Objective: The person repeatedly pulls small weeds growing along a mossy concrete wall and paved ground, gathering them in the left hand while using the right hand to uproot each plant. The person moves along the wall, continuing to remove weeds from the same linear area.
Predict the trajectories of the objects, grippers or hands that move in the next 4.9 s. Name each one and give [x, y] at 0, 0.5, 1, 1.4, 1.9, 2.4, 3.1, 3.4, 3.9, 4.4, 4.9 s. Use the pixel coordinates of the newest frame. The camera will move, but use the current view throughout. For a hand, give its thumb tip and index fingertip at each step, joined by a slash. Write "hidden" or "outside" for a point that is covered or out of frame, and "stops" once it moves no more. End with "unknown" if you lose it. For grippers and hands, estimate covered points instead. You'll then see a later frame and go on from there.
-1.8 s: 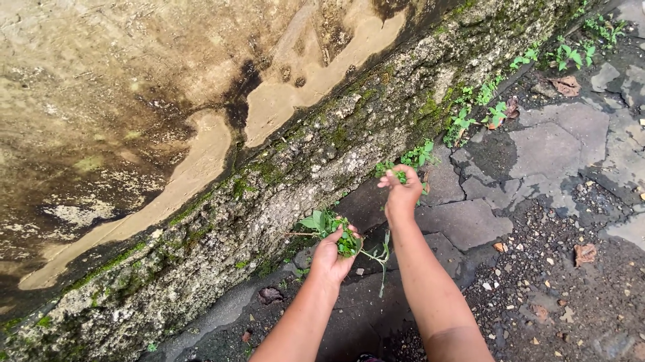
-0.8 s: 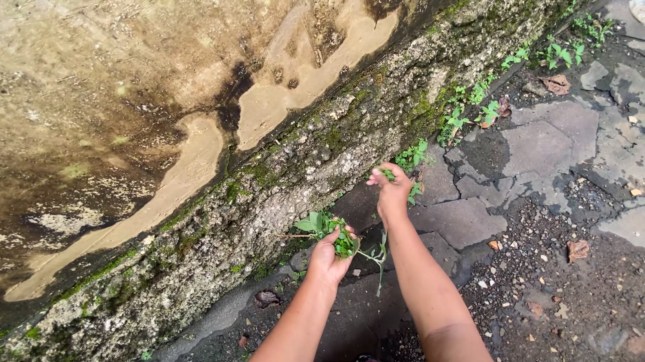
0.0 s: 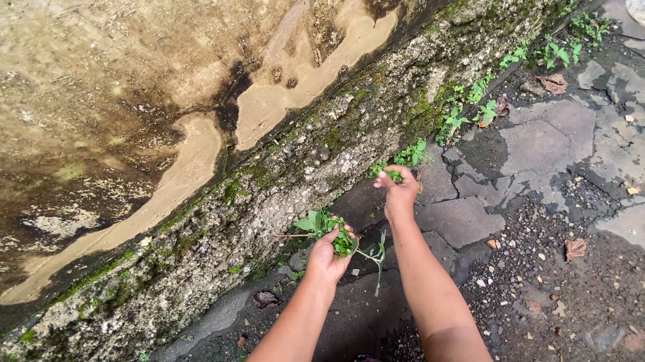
small handful of green weeds: [395, 177] [400, 178] [396, 180] [391, 178] [387, 178] [380, 180] [387, 183] [375, 182] [375, 183] [391, 181] [377, 182]
right hand: [382, 171]/[387, 166] [389, 173]/[392, 168] [388, 178]/[389, 169] [382, 172]/[382, 170] [376, 175]/[379, 171] [367, 179]/[373, 172] [378, 180]/[377, 175] [362, 180]/[364, 174] [361, 183]/[367, 174] [378, 177]/[379, 170] [361, 177]/[362, 176]

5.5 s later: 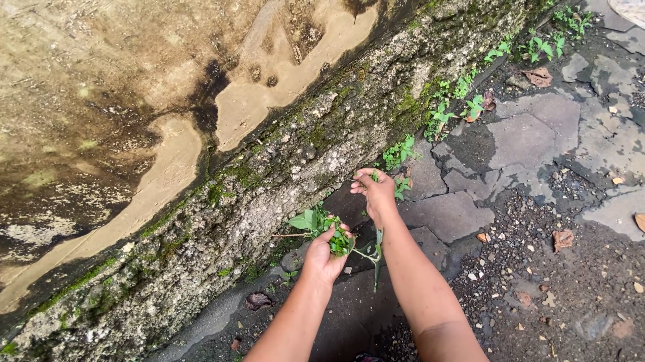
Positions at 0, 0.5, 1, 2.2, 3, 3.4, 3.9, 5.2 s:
small handful of green weeds: [374, 177] [372, 175] [374, 177] [418, 176] [418, 166] [404, 167] [390, 156] [407, 158]
right hand: [359, 172]/[359, 171] [356, 170]/[357, 171] [358, 175]/[359, 174] [409, 171]/[408, 170] [414, 163]/[413, 158] [394, 163]/[396, 160] [377, 155]/[388, 148] [401, 160]/[404, 148]

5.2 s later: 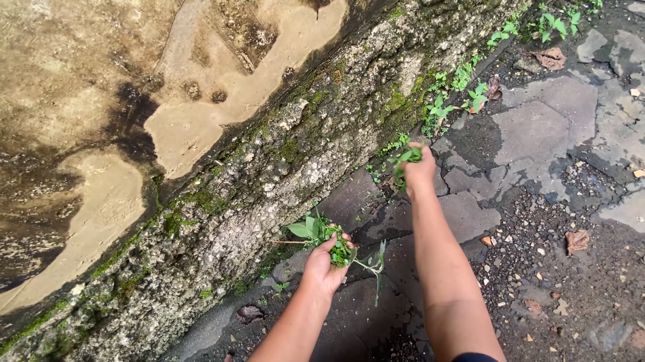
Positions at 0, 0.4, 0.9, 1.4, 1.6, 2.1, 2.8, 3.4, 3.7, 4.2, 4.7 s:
small handful of green weeds: [409, 157] [432, 157] [419, 144] [414, 144] [424, 146] [411, 146] [404, 155] [401, 167] [402, 172] [394, 170] [402, 185]
right hand: [404, 159]/[407, 146] [429, 149]/[428, 148] [414, 143]/[416, 137] [398, 142]/[409, 136] [418, 138]/[421, 136] [399, 142]/[401, 138] [393, 151]/[396, 145] [397, 167]/[397, 164] [394, 169]/[396, 169] [387, 167]/[388, 167] [401, 189]/[402, 184]

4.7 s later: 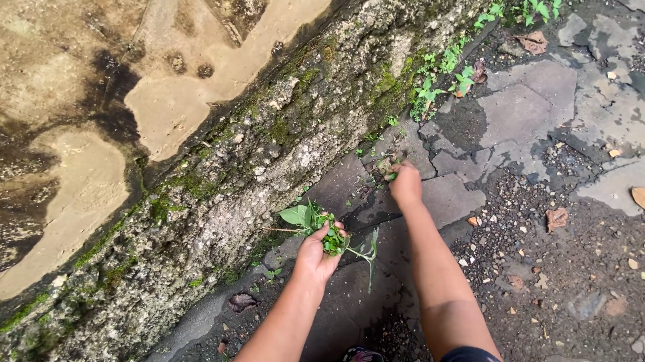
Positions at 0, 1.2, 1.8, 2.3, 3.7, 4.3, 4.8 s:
bundle of leafy weeds with long stems: [321, 228] [318, 234] [337, 228] [334, 214] [351, 185] [362, 187] [368, 174]
small handful of green weeds: [390, 175] [370, 165] [348, 225] hidden hidden hidden hidden
left hand: [325, 227]/[326, 222] [323, 235]/[325, 232] [322, 209]/[343, 214] [363, 214]/[352, 222] [360, 191]/[359, 191] [369, 192]/[369, 192] [379, 177]/[375, 177]
right hand: [389, 178]/[390, 174] [367, 173]/[364, 172] [344, 234]/[346, 216] [332, 251]/[351, 198] [386, 127]/[384, 133] [392, 134]/[396, 130] [393, 141]/[392, 136]

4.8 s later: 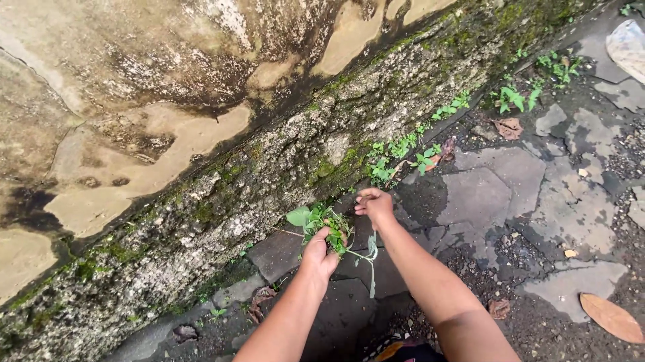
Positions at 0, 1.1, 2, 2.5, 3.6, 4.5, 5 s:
bundle of leafy weeds with long stems: [326, 225] [321, 224] [329, 219] [330, 217] stops
small green weed sprigs: [381, 171] [379, 161] [407, 161] [411, 164] [410, 140] [398, 133] [425, 133]
right hand: [360, 198]/[360, 194] [382, 173]/[388, 160] [409, 168]/[411, 161] [407, 166]/[412, 164] [396, 150]/[410, 128] [390, 136]/[394, 130] [418, 135]/[417, 125]

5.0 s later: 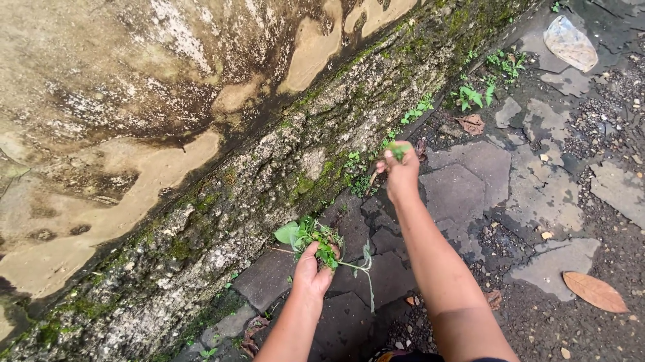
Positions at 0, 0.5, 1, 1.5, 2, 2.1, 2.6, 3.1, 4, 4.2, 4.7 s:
small green weed sprigs: [396, 152] [391, 156] [379, 160] [371, 166] [369, 165] [373, 169] [357, 189] [368, 185] [370, 186] [373, 189] [367, 194]
right hand: [390, 152]/[388, 143] [384, 154]/[382, 148] [366, 157]/[369, 155] [358, 165]/[360, 164] [356, 165]/[354, 162] [367, 164]/[368, 163] [354, 200]/[360, 185] [364, 191]/[362, 182] [376, 196]/[367, 190] [371, 192]/[364, 187] [360, 197]/[352, 193]

